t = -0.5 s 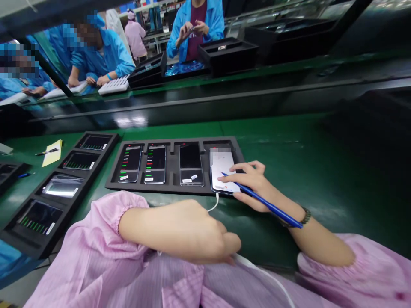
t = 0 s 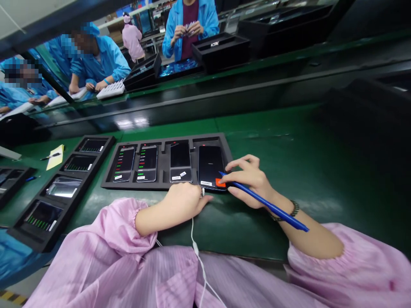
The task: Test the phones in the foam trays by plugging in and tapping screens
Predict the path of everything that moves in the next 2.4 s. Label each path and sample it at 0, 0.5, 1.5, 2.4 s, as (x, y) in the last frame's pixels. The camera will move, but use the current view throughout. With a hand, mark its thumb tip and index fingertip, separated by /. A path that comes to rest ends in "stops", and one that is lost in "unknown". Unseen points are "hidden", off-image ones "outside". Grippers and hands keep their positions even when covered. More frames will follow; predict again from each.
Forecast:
blue stylus pen: (265, 202) (239, 191) (179, 200) (231, 186)
white earphone cable: (195, 248) (205, 244) (159, 220) (149, 248)
black foam tray of phones: (167, 164) (167, 164) (163, 166) (199, 171)
black smartphone: (211, 167) (211, 169) (200, 163) (206, 139)
left hand: (210, 198)/(195, 199) (204, 192)/(200, 198) (97, 189)/(99, 199) (88, 195)/(89, 204)
right hand: (228, 185)/(220, 184) (213, 187)/(212, 173) (167, 193)/(165, 191) (214, 177)/(224, 184)

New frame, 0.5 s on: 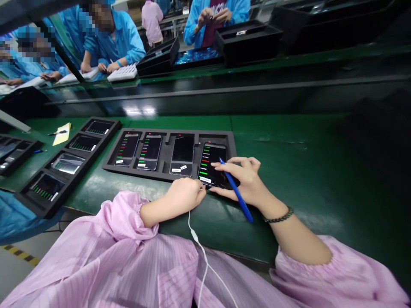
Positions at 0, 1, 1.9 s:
blue stylus pen: (236, 190) (175, 190) (229, 185)
white earphone cable: (194, 234) (153, 207) (140, 230)
black foam tray of phones: (168, 155) (164, 156) (199, 166)
black smartphone: (213, 165) (202, 157) (212, 133)
left hand: (201, 187)/(196, 192) (97, 169)/(98, 179) (88, 173)/(89, 182)
right hand: (210, 183)/(212, 169) (164, 182)/(163, 180) (214, 174)/(222, 182)

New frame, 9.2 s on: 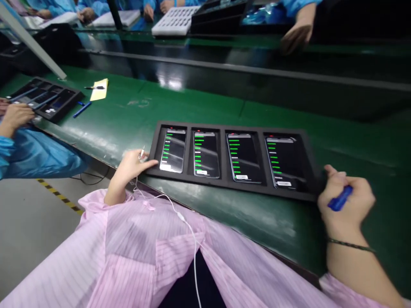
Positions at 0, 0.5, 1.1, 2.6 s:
blue stylus pen: (340, 198) (256, 180) (327, 180) (307, 173)
white earphone cable: (179, 215) (181, 217) (181, 213) (195, 217)
left hand: (153, 159)/(141, 161) (169, 150)/(162, 160) (171, 149)/(164, 158) (183, 141)/(174, 144)
right hand: (334, 173)/(332, 183) (235, 167)/(238, 166) (308, 164)/(316, 172) (299, 163)/(304, 167)

